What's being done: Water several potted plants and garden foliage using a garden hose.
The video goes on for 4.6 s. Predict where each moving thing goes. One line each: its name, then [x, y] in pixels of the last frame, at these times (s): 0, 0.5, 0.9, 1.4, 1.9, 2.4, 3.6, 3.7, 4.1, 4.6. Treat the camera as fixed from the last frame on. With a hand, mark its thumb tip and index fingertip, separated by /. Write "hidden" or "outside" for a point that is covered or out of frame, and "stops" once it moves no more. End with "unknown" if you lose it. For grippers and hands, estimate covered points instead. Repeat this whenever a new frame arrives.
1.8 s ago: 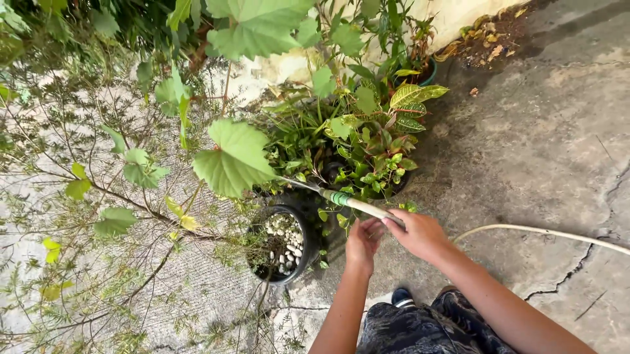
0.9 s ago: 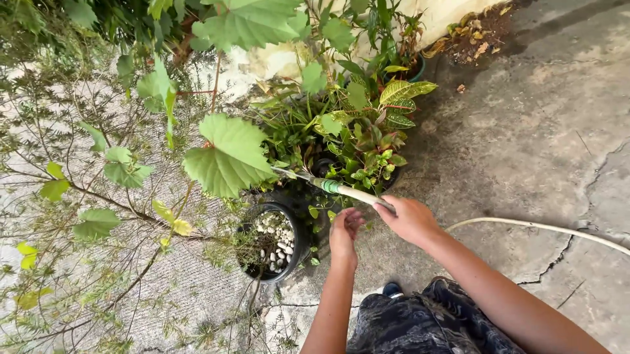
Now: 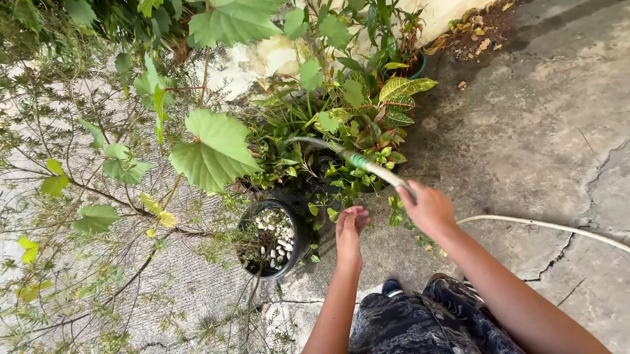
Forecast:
white garden hose with green nozzle: [388, 176] [396, 173] [382, 183] [425, 161] [422, 170] [452, 157] [520, 186] [512, 189] [515, 191] [520, 191]
left hand: [352, 210]/[360, 209] [352, 211]/[361, 210] [353, 211]/[362, 210] [357, 212]/[365, 210] [358, 213]/[366, 212] [357, 212]/[365, 212] [421, 227]/[426, 225] [426, 228]/[432, 227] [443, 233]/[450, 232] [446, 231]/[450, 230]
right hand: [398, 193]/[401, 195] [405, 188]/[411, 194] [397, 198]/[401, 202] [434, 181]/[435, 184] [430, 186]/[433, 194] [461, 176]/[461, 183] [532, 202]/[529, 212] [528, 205]/[525, 213] [529, 210]/[528, 217] [533, 209]/[532, 219]

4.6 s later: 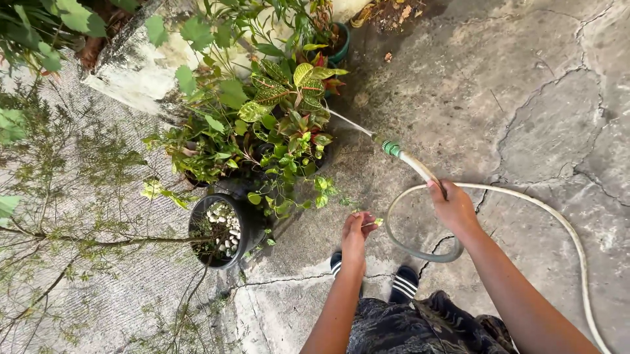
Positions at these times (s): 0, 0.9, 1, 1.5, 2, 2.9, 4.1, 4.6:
white garden hose with green nozzle: [418, 167] [397, 186] [397, 190] [398, 184] [395, 182] [429, 147] [536, 31] outside
left hand: [359, 216]/[365, 214] [356, 215]/[364, 213] [356, 215]/[364, 213] [358, 215]/[366, 213] [356, 216]/[363, 215] [352, 200]/[360, 199] [380, 190]/[390, 189] [394, 178]/[404, 178]
right hand: [428, 184]/[434, 192] [412, 200]/[418, 206] [411, 202]/[417, 207] [410, 199]/[415, 206] [409, 196]/[412, 200] [438, 165]/[440, 177] [521, 67]/[510, 81] [601, 14]/[598, 18]

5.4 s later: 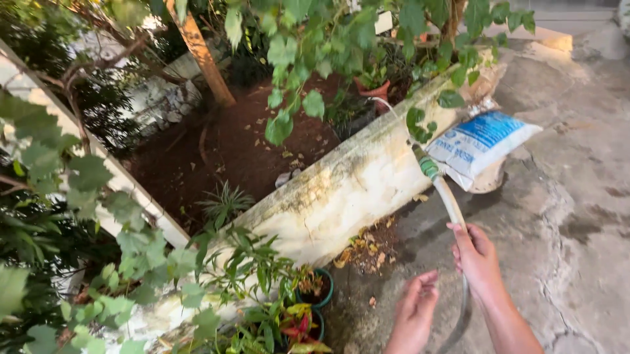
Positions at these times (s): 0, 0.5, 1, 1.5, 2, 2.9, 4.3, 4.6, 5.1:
white garden hose with green nozzle: [451, 204] [453, 206] [447, 204] [434, 188] [423, 158] [425, 148] [426, 146] [430, 144] [432, 144]
left hand: [435, 292]/[434, 277] [456, 298]/[451, 278] [462, 302]/[462, 289] [442, 273]/[441, 262] [433, 236]/[430, 226] [441, 237]/[440, 230] [420, 235]/[421, 229] [424, 241]/[425, 234] [422, 246]/[424, 241]
right hand: [458, 229]/[448, 228] [463, 229]/[450, 225] [459, 226]/[447, 223] [442, 206]/[433, 204] [432, 174]/[425, 175] [435, 163]/[425, 165] [434, 165]/[425, 166] [438, 166]/[430, 165] [440, 166]/[431, 164]

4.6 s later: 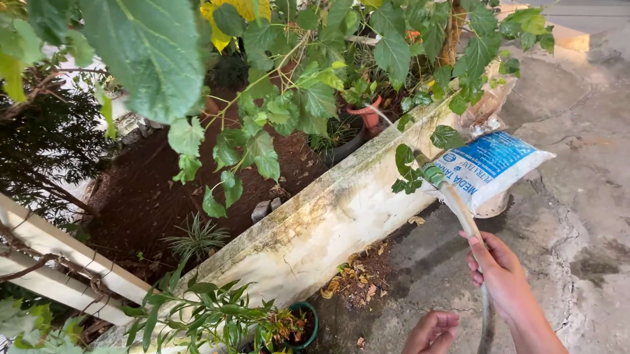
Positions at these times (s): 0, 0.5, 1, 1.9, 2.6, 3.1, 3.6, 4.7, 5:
white garden hose with green nozzle: [462, 210] [463, 211] [464, 211] [462, 210] [457, 215] [467, 210] [474, 206] [467, 203] [466, 204]
left hand: [454, 331]/[454, 319] [450, 331]/[451, 322] [449, 331]/[450, 321] [444, 327]/[448, 317] [441, 333]/[444, 323] [442, 334]/[444, 325] [441, 332]/[443, 325] [436, 330]/[440, 321] [435, 331]/[439, 322]

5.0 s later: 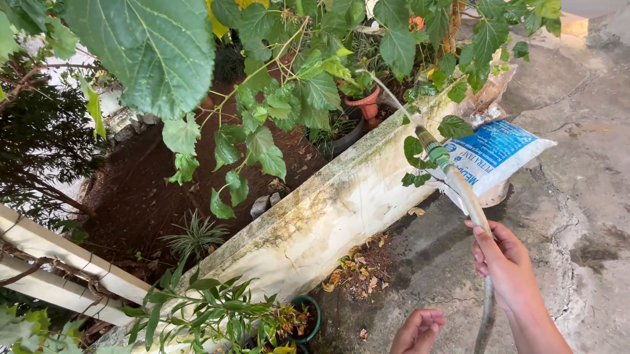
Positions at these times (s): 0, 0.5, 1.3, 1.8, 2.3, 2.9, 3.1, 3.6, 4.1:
white garden hose with green nozzle: [470, 197] [470, 197] [503, 200] [519, 199] [525, 203] [556, 202] [561, 202] [567, 202] [524, 208]
left hand: [436, 325]/[440, 316] [435, 326]/[440, 318] [432, 323]/[438, 315] [424, 314]/[432, 306] [417, 298]/[431, 294] [422, 248]/[419, 231] [428, 229]/[420, 204] [453, 311]/[437, 305] [414, 263]/[430, 267]
right hand: [478, 230]/[466, 225] [481, 229]/[468, 224] [510, 231]/[499, 233] [525, 232]/[514, 227] [530, 236]/[519, 230] [561, 239]/[551, 230] [564, 239]/[554, 228] [565, 238]/[557, 229] [539, 244]/[525, 233]

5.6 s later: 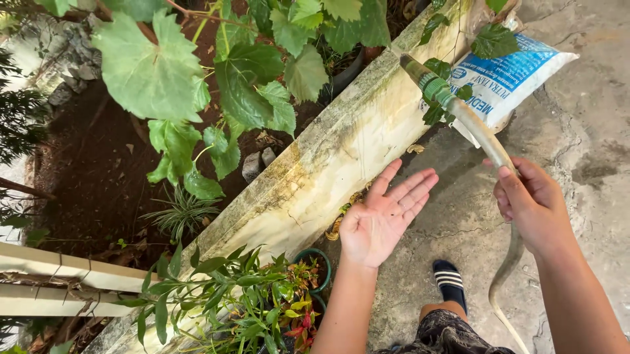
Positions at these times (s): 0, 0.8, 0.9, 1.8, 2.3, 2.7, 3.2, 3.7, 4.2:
white garden hose with green nozzle: [483, 136] [473, 135] [473, 134] [467, 139] [459, 147] [468, 150] [473, 141] [463, 151] [429, 200]
left hand: [381, 206]/[403, 158] [381, 223]/[379, 168] [372, 220]/[376, 172] [385, 235]/[392, 236] [330, 193]/[359, 187] [326, 185]/[374, 174] [324, 206]/[400, 198] [340, 194]/[363, 190] [305, 156]/[311, 160]
right hand: [503, 170]/[487, 163] [493, 171]/[479, 163] [492, 170]/[479, 162] [487, 173]/[473, 166] [479, 179]/[465, 172] [490, 182]/[475, 176] [493, 175]/[480, 170] [483, 183]/[470, 178] [460, 233]/[457, 231]

